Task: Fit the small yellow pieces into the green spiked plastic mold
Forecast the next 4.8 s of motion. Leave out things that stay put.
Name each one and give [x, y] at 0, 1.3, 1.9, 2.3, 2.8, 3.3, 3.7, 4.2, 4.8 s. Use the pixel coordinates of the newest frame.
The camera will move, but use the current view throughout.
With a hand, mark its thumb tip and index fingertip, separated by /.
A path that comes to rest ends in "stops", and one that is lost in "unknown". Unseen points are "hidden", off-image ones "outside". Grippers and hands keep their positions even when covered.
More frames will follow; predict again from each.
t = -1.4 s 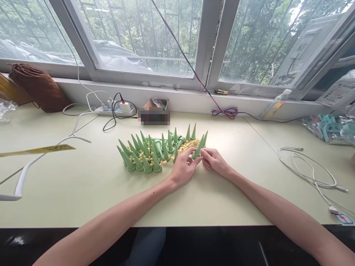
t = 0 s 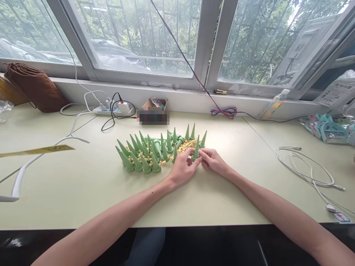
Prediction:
green plastic cone: [196, 150] [197, 150] [197, 151] [199, 152] [199, 149] [195, 147] [202, 154] [193, 147] [195, 147]
right hand: [199, 152]/[203, 162] [199, 152]/[202, 162] [199, 152]/[201, 162] [200, 152]/[205, 163] [202, 149]/[209, 163] [203, 151]/[206, 159] [203, 149]/[209, 164] [201, 150]/[200, 151] [201, 150]/[201, 157]

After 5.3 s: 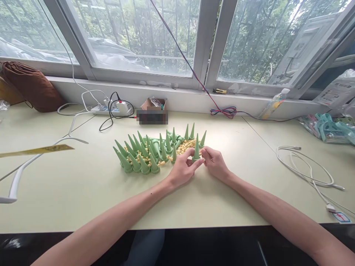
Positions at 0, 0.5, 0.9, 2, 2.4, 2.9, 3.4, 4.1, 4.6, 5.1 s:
green plastic cone: [197, 149] [199, 155] [197, 149] [197, 152] [196, 147] [199, 158] [200, 148] [194, 153] [197, 148] [196, 152]
left hand: [205, 160]/[198, 159] [202, 160]/[203, 158] [202, 158]/[201, 157] [201, 158]/[201, 156] [202, 155]/[199, 159] [203, 161]/[204, 159] [201, 156]/[201, 157] [197, 152]/[195, 160] stops
right hand: [202, 149]/[202, 158] [202, 149]/[206, 161] [203, 148]/[206, 161] [201, 150]/[205, 163] [203, 151]/[204, 164] [201, 150]/[208, 165] [202, 147]/[209, 162] [197, 154]/[201, 166] stops

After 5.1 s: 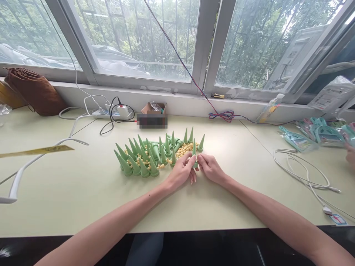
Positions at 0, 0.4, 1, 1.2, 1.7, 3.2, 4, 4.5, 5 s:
green plastic cone: [195, 155] [195, 154] [197, 154] [197, 154] [197, 155] [190, 165] stops
left hand: [199, 156]/[196, 163] [198, 155]/[195, 162] [197, 156]/[195, 164] [198, 157]/[195, 164] [199, 157]/[196, 165] [195, 162]/[193, 158] [208, 181]/[205, 184] [207, 181]/[199, 188] [207, 180]/[198, 188]
right hand: [197, 156]/[201, 167] [196, 156]/[201, 167] [197, 159]/[203, 167] [198, 159]/[204, 168] [198, 159]/[204, 168] [205, 147]/[205, 160] [202, 148]/[198, 153] [196, 152]/[193, 144] [196, 153]/[195, 143]

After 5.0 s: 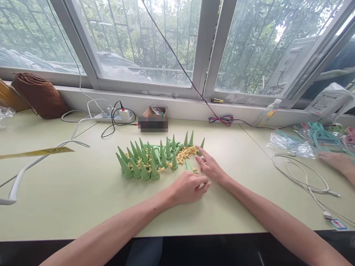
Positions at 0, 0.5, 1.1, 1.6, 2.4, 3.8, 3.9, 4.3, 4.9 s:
left hand: [207, 184]/[198, 191] [206, 183]/[199, 191] [206, 183]/[199, 191] [206, 183]/[198, 191] [207, 183]/[198, 191] [201, 172]/[196, 182] [201, 171]/[199, 179] [200, 170]/[202, 173] [197, 169]/[199, 172]
right hand: [196, 157]/[195, 146] [194, 158]/[190, 152] [194, 159]/[189, 156] [195, 159]/[190, 157] [197, 161]/[193, 159] [196, 164]/[195, 165] stops

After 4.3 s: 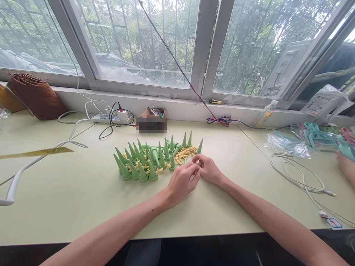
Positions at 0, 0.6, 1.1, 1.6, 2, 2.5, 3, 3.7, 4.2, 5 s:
right hand: [196, 168]/[193, 165] [196, 167]/[192, 166] [195, 165]/[192, 166] [196, 167]/[192, 166] [197, 167]/[193, 166] [197, 168]/[192, 166] [197, 168]/[193, 166] [196, 169]/[193, 166] [196, 163]/[193, 164] [195, 160]/[192, 162]

